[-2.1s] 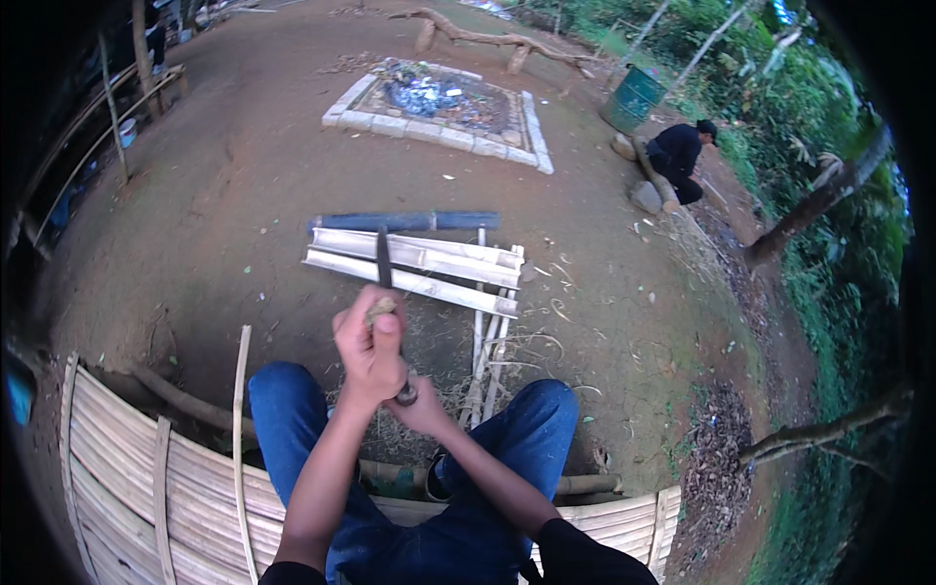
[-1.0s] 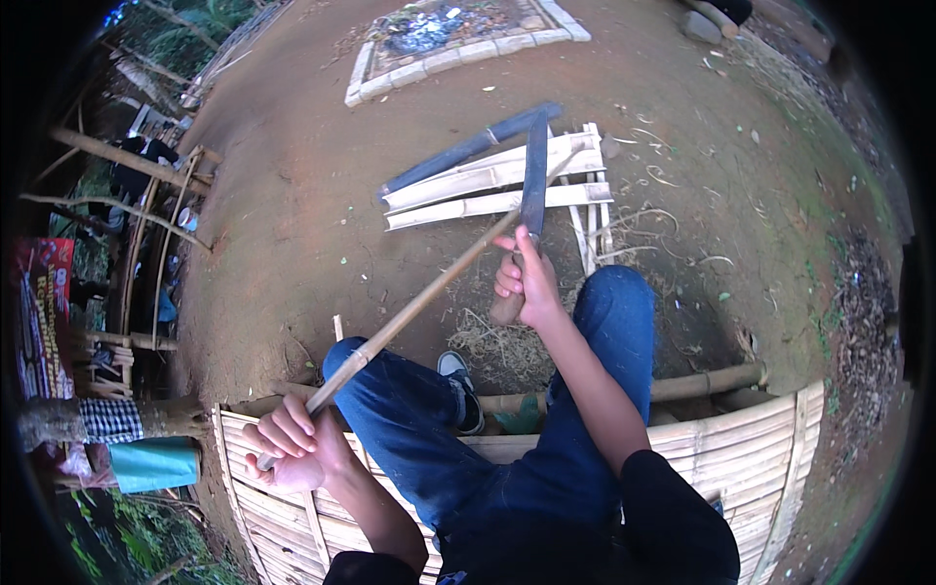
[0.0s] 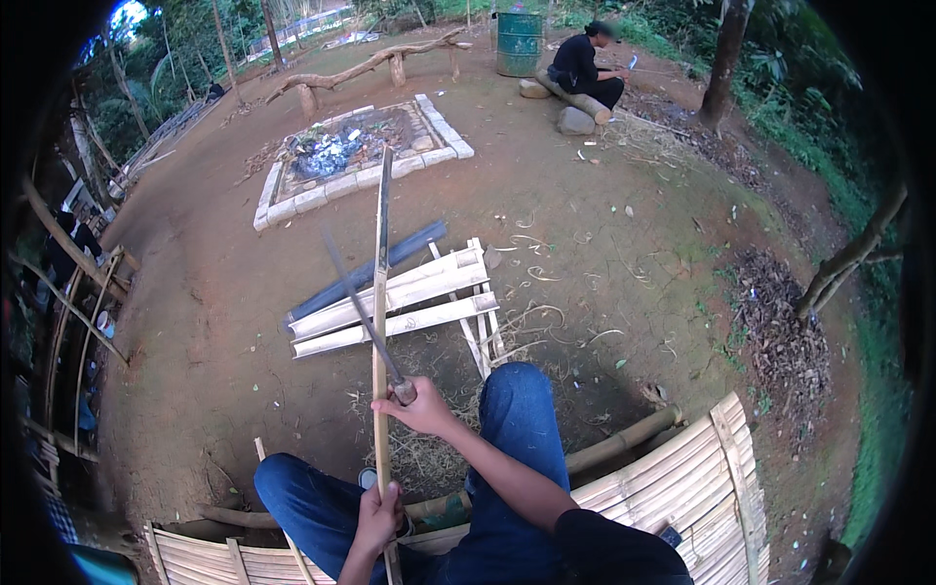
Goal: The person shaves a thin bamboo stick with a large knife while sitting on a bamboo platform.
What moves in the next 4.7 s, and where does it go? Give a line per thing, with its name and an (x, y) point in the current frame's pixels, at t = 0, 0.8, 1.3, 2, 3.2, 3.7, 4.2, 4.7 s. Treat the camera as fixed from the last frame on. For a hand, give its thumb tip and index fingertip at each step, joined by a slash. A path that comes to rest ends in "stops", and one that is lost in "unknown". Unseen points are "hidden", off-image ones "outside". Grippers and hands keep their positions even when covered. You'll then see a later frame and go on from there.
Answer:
large dark knife: (371, 331) (342, 373) (499, 243) (428, 285) (332, 361) (346, 323) (333, 334) (343, 305)
thin bamboo stick: (380, 344) (370, 324) (310, 167) (252, 361) (375, 305) (364, 309) (367, 314) (345, 311)
left hand: (388, 482)/(398, 494) (338, 491)/(340, 498) (284, 335)/(285, 339) (252, 348)/(263, 364) (351, 371)/(362, 394) (342, 359)/(355, 389) (348, 358)/(361, 386) (340, 355)/(359, 379)
right hand: (375, 407)/(393, 405) (390, 399)/(411, 411) (509, 270)/(485, 304) (430, 272)/(432, 302) (371, 380)/(389, 367) (384, 347)/(395, 334) (371, 355)/(388, 329) (373, 331)/(395, 310)

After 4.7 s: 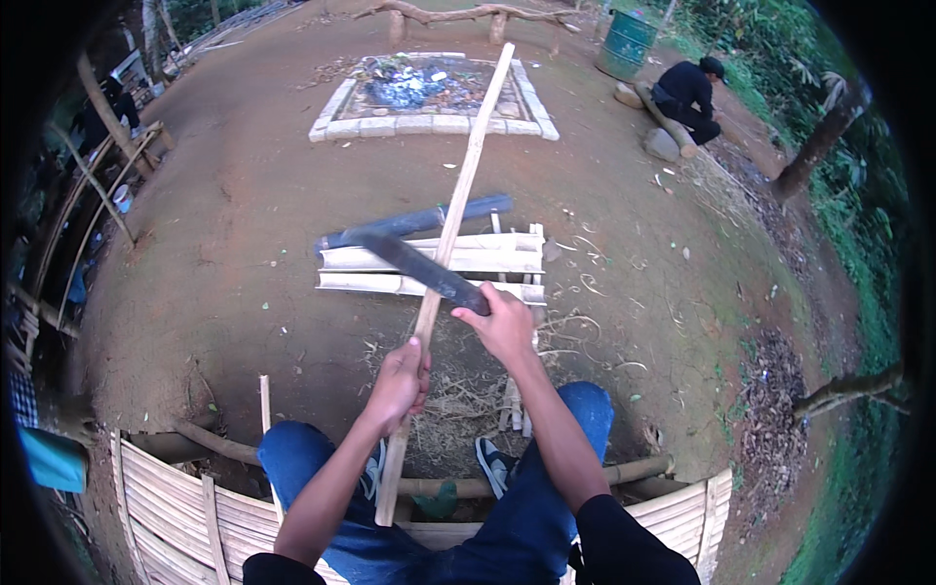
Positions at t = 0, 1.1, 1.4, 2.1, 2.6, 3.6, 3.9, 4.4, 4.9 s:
large dark knife: (427, 272) (390, 373) (489, 258) (401, 365) (405, 344) (461, 272) (407, 325) (404, 344) (397, 350)
thin bamboo stick: (436, 285) (446, 289) (448, 282) (454, 301) (446, 318) (417, 327) (420, 314) (431, 296) (434, 288)
left hand: (415, 335)/(429, 367) (408, 338)/(411, 390) (411, 334)/(411, 386) (426, 341)/(427, 357) (422, 344)/(422, 378) (409, 342)/(409, 375) stops
right hand: (455, 313)/(484, 297) (449, 374)/(465, 360) (488, 311)/(498, 322) (450, 350)/(469, 345) (445, 353)/(466, 340) (473, 319)/(479, 329) (444, 351)/(462, 352) (442, 371)/(467, 362) (441, 377)/(462, 361)

